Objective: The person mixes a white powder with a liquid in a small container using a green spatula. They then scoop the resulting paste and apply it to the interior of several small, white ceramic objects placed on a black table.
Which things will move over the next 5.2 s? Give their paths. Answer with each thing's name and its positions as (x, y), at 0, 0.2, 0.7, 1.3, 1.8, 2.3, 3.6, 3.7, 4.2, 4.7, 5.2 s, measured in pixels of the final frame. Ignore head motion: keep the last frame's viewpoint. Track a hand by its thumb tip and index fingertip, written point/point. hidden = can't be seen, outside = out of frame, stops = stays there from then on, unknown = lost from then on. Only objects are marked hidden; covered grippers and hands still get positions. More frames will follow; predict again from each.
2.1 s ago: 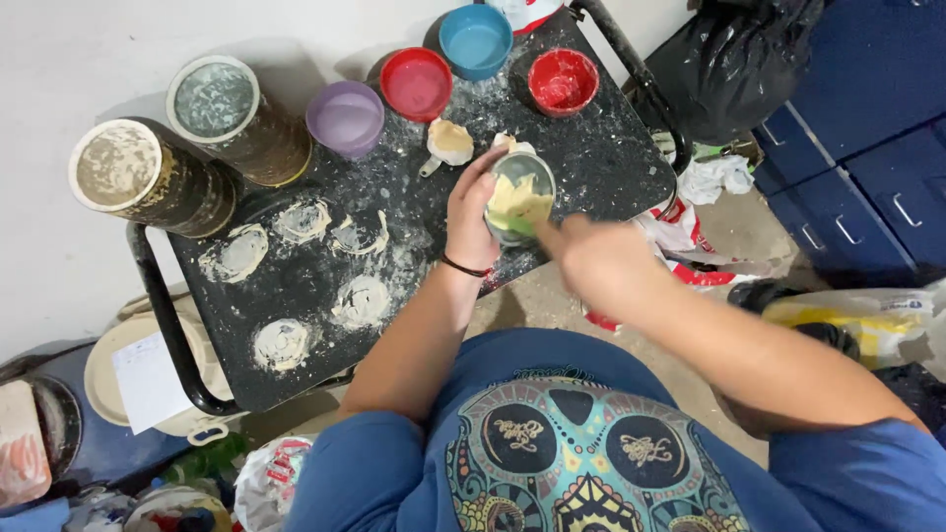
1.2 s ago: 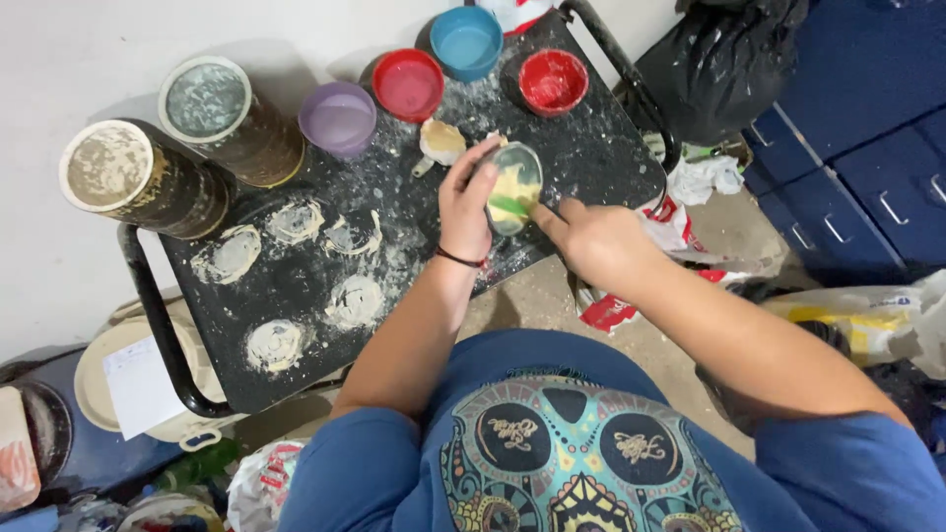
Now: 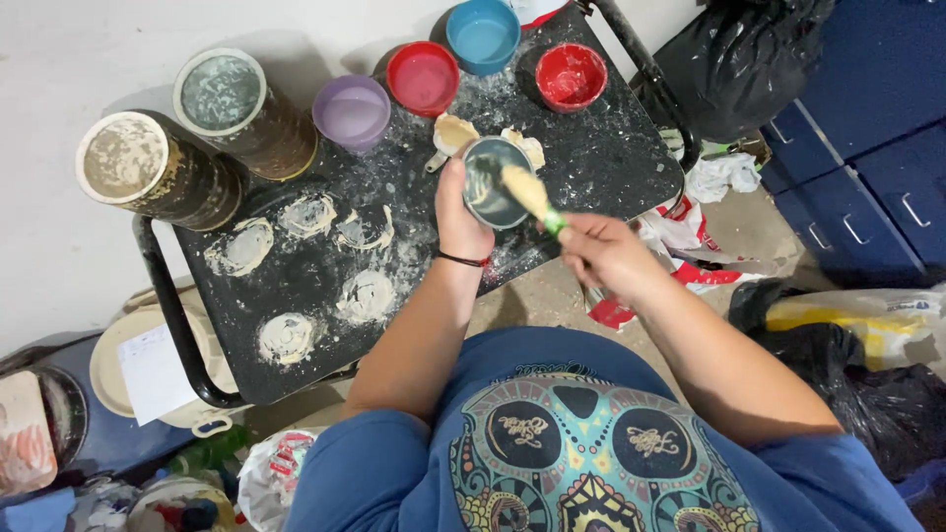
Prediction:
small gray mixing bowl: (495, 183) (525, 192) (512, 194) (503, 185) (462, 242) (481, 244) (485, 195) (480, 197) (469, 240) (479, 248) (477, 248)
green spatula: (548, 217) (553, 192) (571, 193) (522, 242) (555, 143) (545, 158) (530, 198) (552, 201) (559, 154) (545, 155) (550, 148)
left hand: (460, 153)/(477, 138) (487, 160)/(514, 156) (501, 165)/(500, 149) (487, 186)/(481, 147) (418, 229)/(448, 215) (447, 223)/(466, 211) (439, 164)/(483, 168) (433, 173)/(472, 172) (428, 217)/(459, 207) (445, 221)/(471, 215) (445, 221)/(469, 215)
right hand: (564, 229)/(550, 220) (576, 205)/(566, 182) (610, 202)/(598, 182) (536, 255)/(523, 250) (565, 153)/(565, 150) (556, 174)/(560, 159) (563, 197)/(543, 188) (583, 197)/(565, 190) (581, 176)/(576, 158) (566, 169)/(563, 152) (572, 163)/(569, 148)

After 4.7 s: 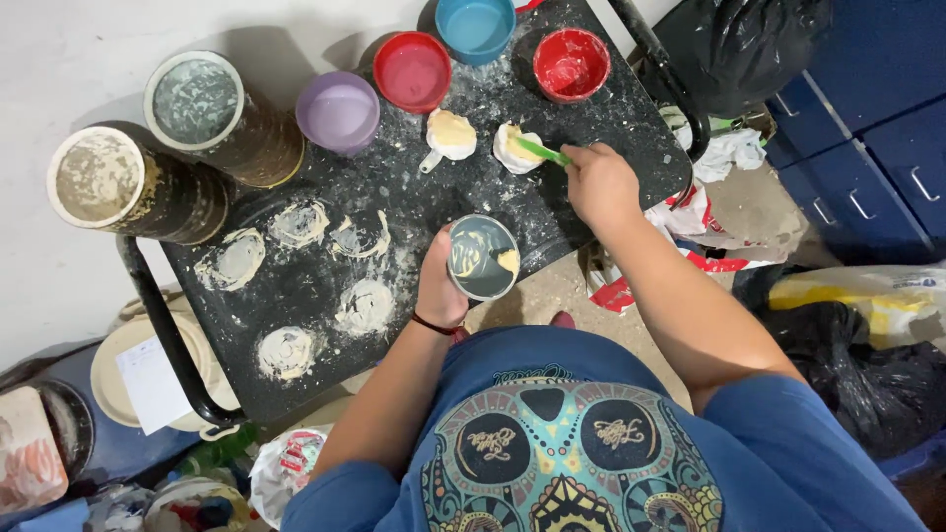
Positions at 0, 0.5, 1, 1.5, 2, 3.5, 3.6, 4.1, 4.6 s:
small gray mixing bowl: (482, 257) (480, 257) (488, 256) (484, 255) (485, 255) (474, 248) (472, 241) (502, 226) (499, 210)
green spatula: (547, 152) (551, 146) (582, 161) (568, 159) (558, 153) (538, 173) (528, 224) (535, 200) (524, 267)
left hand: (445, 231)/(472, 222) (445, 231)/(470, 223) (453, 228)/(476, 218) (451, 227)/(476, 215) (449, 228)/(471, 217) (439, 228)/(461, 209) (444, 222)/(458, 201) (520, 219)/(510, 178) (493, 250)/(481, 166)
right hand: (569, 167)/(565, 149) (575, 161)/(572, 144) (603, 174)/(599, 162) (593, 173)/(589, 159) (583, 166)/(579, 149) (561, 186)/(552, 169) (563, 219)/(542, 215) (570, 213)/(566, 198) (547, 287)/(526, 277)

